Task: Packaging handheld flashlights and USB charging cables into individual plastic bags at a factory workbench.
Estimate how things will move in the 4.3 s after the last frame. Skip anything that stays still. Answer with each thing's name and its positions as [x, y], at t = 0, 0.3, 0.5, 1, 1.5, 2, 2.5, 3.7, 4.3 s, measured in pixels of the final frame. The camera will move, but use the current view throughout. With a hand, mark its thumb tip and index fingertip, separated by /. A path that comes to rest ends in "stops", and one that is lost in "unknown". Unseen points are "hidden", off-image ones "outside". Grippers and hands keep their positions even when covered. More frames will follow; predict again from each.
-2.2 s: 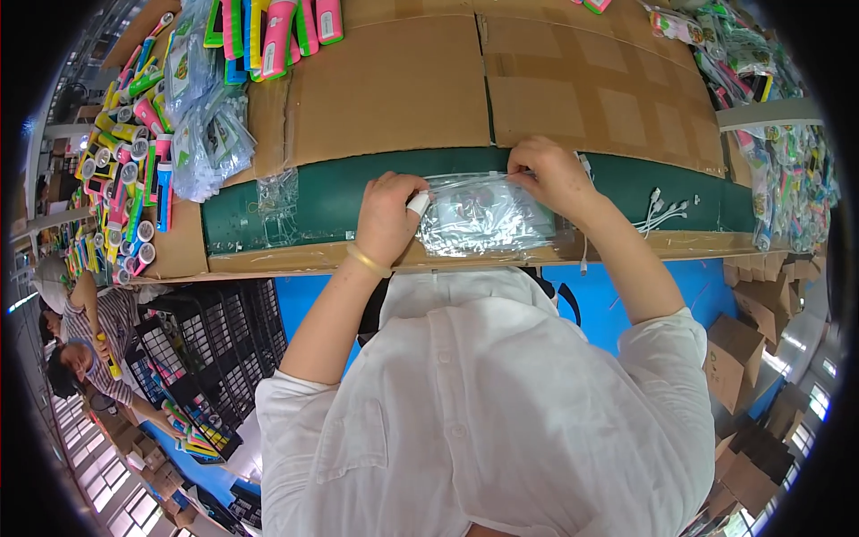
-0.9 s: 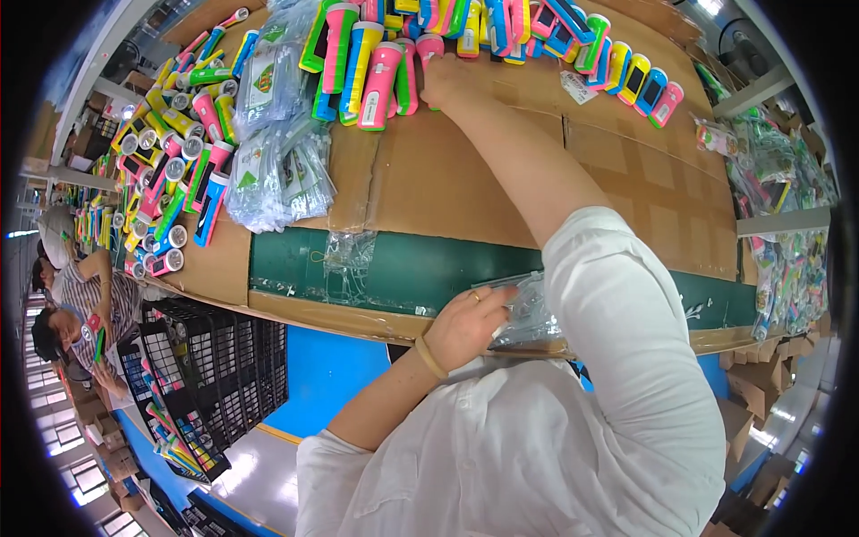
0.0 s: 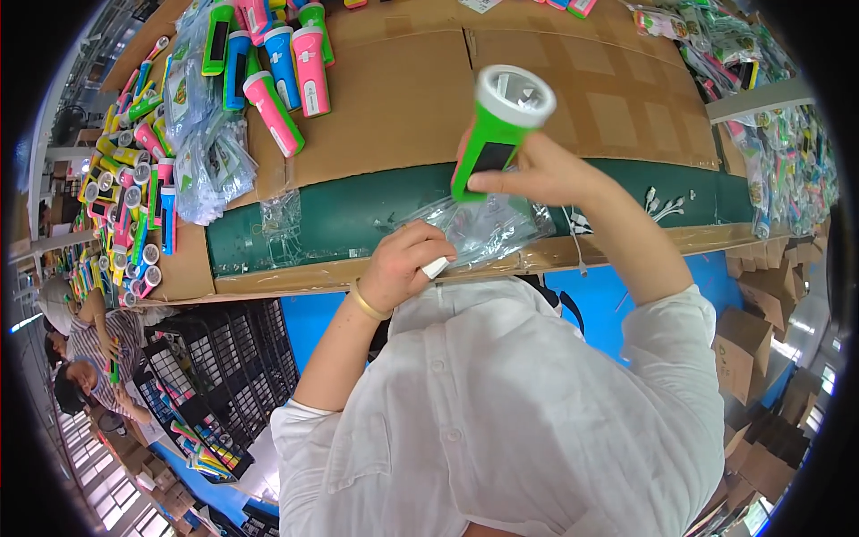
green and pink flashlight: [497, 137] [473, 170] [460, 191] [467, 236] [475, 233] [468, 234] [458, 239] [450, 194] [639, 83]
clear plastic bag: [483, 228] [465, 230] [450, 231] [458, 224] [470, 229] [468, 229] [464, 230] [453, 182] [586, 102]
white USB cable: hidden hidden hidden [528, 170] [529, 174] [546, 160] [498, 215] [474, 187] [564, 146]
left hand: [442, 259]/[449, 253] [443, 261]/[449, 254] [439, 258]/[443, 251] [442, 254]/[441, 246] [428, 262]/[426, 254] [427, 259]/[424, 253] [417, 255]/[409, 242] [368, 202]/[391, 207] [453, 132]/[441, 83]
right hand: [472, 185]/[466, 159] [468, 214]/[468, 181] [466, 241]/[453, 205] [491, 229]/[481, 209] [544, 176]/[548, 173] [568, 172]/[575, 170] [523, 224]/[536, 221] [525, 199]/[526, 201] [518, 211]/[517, 183]

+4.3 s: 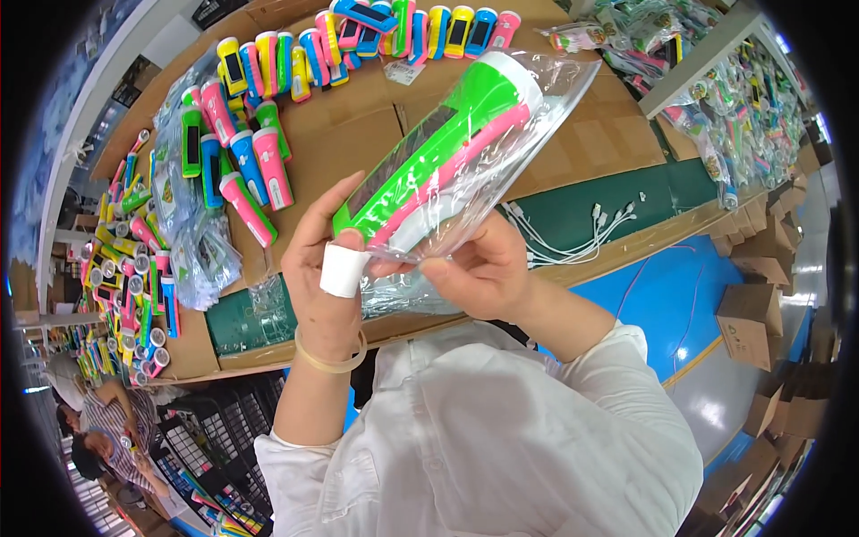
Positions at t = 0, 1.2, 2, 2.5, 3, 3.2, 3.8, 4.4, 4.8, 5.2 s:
green and pink flashlight: [248, 208] [248, 208] [248, 208] [248, 208] [248, 208] [248, 200] [405, 195] [398, 228] [457, 285] [436, 282]
clear plastic bag: hidden [443, 287] [418, 286] [417, 280] [399, 278] [398, 300] [434, 292] [430, 292] [438, 281] [433, 276]
left hand: [349, 227]/[354, 178] [399, 272]/[406, 262] [370, 301]/[362, 297] [365, 309]/[362, 300] [372, 320]/[375, 311] [390, 324]/[392, 318] [410, 338]/[412, 332] [409, 321]/[409, 315] [425, 319]/[423, 312] [395, 303]/[391, 296]
right hand: [423, 270]/[417, 249] [437, 259]/[430, 246] [445, 251]/[434, 242] [397, 294]/[388, 289] [297, 242]/[296, 210] [260, 239]/[264, 195] [437, 200]/[432, 177] [405, 260]/[396, 221] [475, 292]/[454, 275] [519, 218]/[523, 208]

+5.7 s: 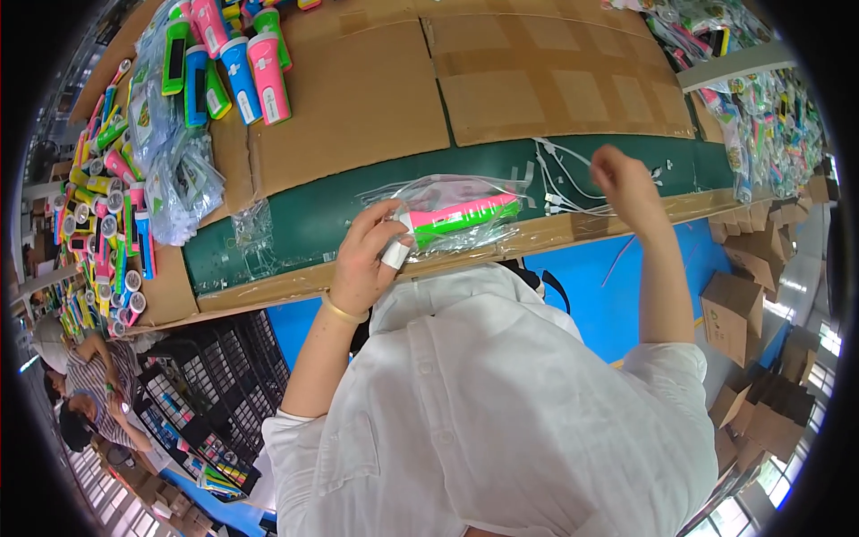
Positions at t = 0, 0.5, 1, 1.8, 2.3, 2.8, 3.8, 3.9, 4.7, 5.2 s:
green and pink flashlight: [459, 219] [457, 220] [446, 226] [450, 237] [458, 234] hidden hidden hidden hidden hidden
clear plastic bag: [451, 211] [451, 212] [444, 213] [443, 227] [464, 225] [713, 22] hidden hidden hidden hidden
clear plastic bag: hidden hidden hidden hidden hidden [456, 219] [435, 204] [431, 215] [427, 222] [424, 228]
white USB cable: [580, 158] [493, 176] [445, 208] [449, 227] [463, 228] hidden hidden hidden hidden hidden
left hand: [409, 240]/[403, 229] [409, 242]/[406, 230] [390, 238]/[389, 226] [376, 251]/[373, 246] [411, 209]/[421, 199] [417, 219]/[418, 211] [377, 230]/[373, 221] [372, 234]/[369, 226] [362, 248]/[353, 236] [385, 305]/[392, 297]
right hand: [597, 170]/[596, 165] [525, 182]/[534, 183] [459, 213]/[460, 199] [490, 217]/[491, 208] [499, 216]/[500, 205] [718, 10]/[726, 12] [398, 219]/[378, 213] [394, 220]/[376, 217] [383, 239]/[377, 235] [333, 114]/[340, 83]

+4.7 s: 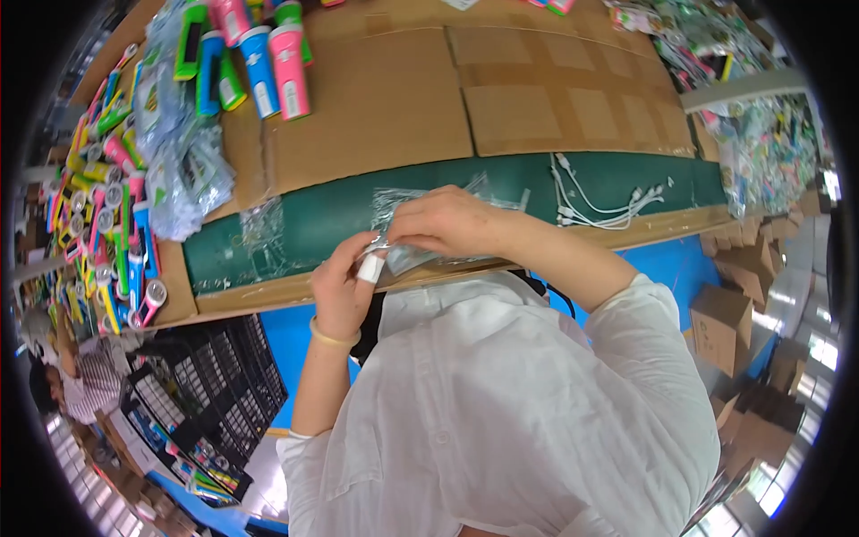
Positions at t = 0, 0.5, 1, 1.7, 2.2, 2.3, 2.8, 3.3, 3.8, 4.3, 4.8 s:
green and pink flashlight: [290, 72] [290, 72] [338, 80] [473, 240] [483, 234] [483, 235] [481, 234] [471, 237] [465, 250] [550, 148] hidden
clear plastic bag: [450, 228] [450, 233] [434, 222] [457, 232] [473, 228] [473, 230] [474, 228] [470, 224] [475, 223] [545, 138] hidden
clear plastic bag: hidden [436, 219] [436, 219] [436, 219] [436, 219] [436, 219] [436, 219] [436, 219] [436, 219] [436, 219] [503, 213]
white USB cable: hidden hidden hidden [604, 220] [604, 220] [601, 221] [617, 184] [508, 221] [535, 178] [554, 145] hidden
left hand: [382, 251]/[374, 239] [402, 311]/[412, 302] [401, 297]/[411, 289] [423, 276]/[427, 269] [435, 261]/[433, 253] [439, 260]/[435, 253] [440, 256]/[434, 248] [416, 252]/[410, 240] [407, 262]/[409, 251] [417, 225]/[416, 212] [466, 189]/[469, 185]
right hand: [405, 243]/[399, 239] [357, 113]/[364, 83] [322, 108]/[338, 76] [499, 246]/[479, 222] [587, 200]/[588, 199] [595, 207]/[597, 207] [630, 185]/[627, 191] [514, 226]/[531, 219] [438, 258]/[441, 242] [624, 129]/[617, 134] [627, 99]/[622, 80]

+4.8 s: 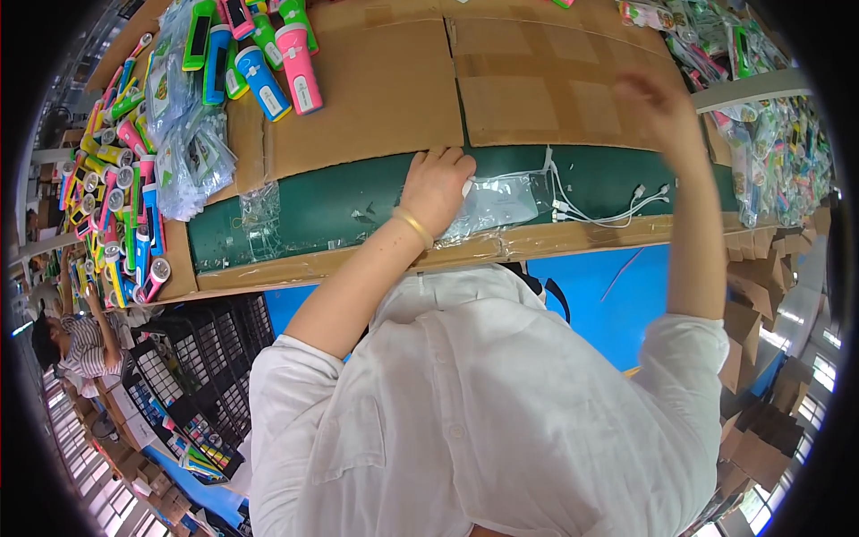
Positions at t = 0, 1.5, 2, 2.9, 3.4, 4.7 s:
blue and pink flashlight: [299, 68] [299, 68] [299, 68] [424, 185] [469, 240] [469, 220]
clear plastic bag: [494, 204] [430, 227] [413, 200] [437, 240] [488, 214] [466, 217]
white USB cable: [601, 219] [601, 219] [601, 219] [601, 219] [601, 219] [538, 195]
left hand: [461, 180]/[464, 175] [377, 232]/[378, 219] [390, 265]/[395, 259] [407, 242]/[407, 237] [433, 260]/[433, 252] [416, 234]/[412, 227]
right hand: [628, 91]/[624, 72] [417, 217]/[403, 212] [315, 99]/[339, 72] [432, 225]/[419, 162] [473, 250]/[456, 224] [558, 197]/[564, 197]

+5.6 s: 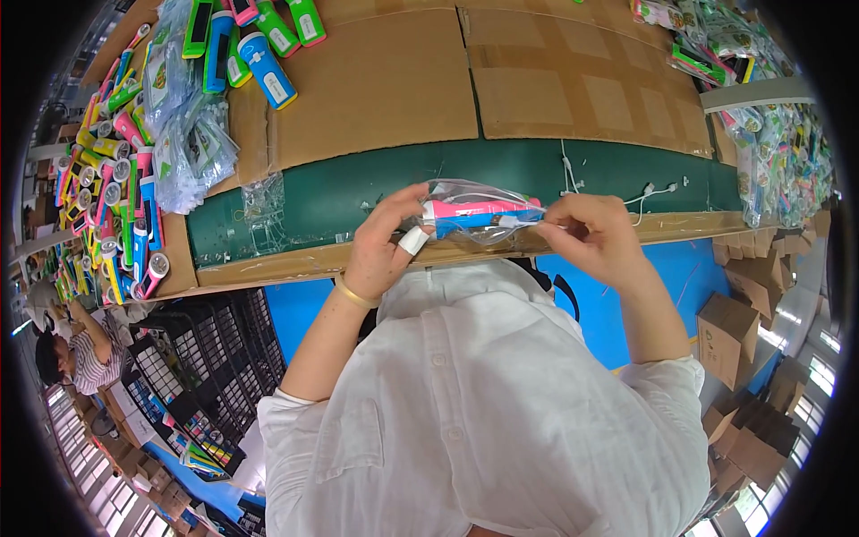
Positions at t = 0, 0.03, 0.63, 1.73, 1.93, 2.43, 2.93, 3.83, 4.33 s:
blue and pink flashlight: [482, 216] [479, 216] [451, 233] hidden hidden hidden hidden hidden hidden
clear plastic bag: [479, 212] [477, 212] [459, 211] hidden hidden hidden hidden hidden hidden
blue and yellow flashlight: [267, 71] [267, 71] [267, 71] [267, 71] [267, 71] [267, 71] [267, 71] [267, 71] [339, 149]
bunch of colorful flashlights: outside outside outside outside outside outside outside outside [359, 38]
left hand: [433, 231]/[429, 220] [429, 226]/[424, 213] [402, 226]/[404, 215] [408, 210]/[408, 202] [392, 208]/[392, 195] [242, 85]/[225, 73] [248, 7]/[221, 12] [267, 3]/outside [327, 45]/[300, 22]
right hand: [545, 228]/[552, 228] [538, 224]/[546, 225] [417, 228]/[417, 212] [669, 21]/[669, 13] [547, 44]/[542, 32] outside outside outside [351, 6]/[352, 5]

